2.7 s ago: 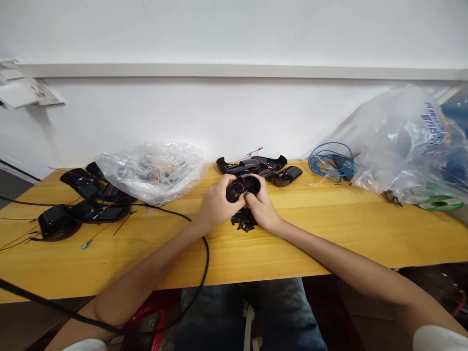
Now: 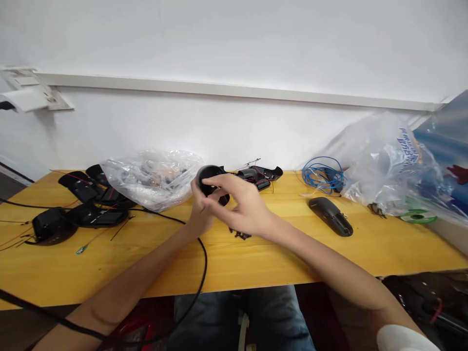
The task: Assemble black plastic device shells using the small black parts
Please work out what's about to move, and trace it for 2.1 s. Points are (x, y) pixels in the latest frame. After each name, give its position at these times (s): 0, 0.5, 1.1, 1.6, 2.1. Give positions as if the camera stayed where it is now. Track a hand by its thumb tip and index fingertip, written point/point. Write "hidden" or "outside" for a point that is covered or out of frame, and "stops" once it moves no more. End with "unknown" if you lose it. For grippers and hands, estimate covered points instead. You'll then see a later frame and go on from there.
black plastic shell with wires: (211, 182) (212, 187) (224, 192) (225, 195) (228, 200)
left hand: (221, 188)/(213, 177) (210, 176)/(219, 182) (232, 192)/(227, 193) (227, 193)/(229, 197) (236, 195)/(231, 199)
right hand: (205, 201)/(202, 189) (243, 209)/(239, 205) (243, 214)/(240, 217) (242, 203)/(240, 199) (245, 197)/(243, 200)

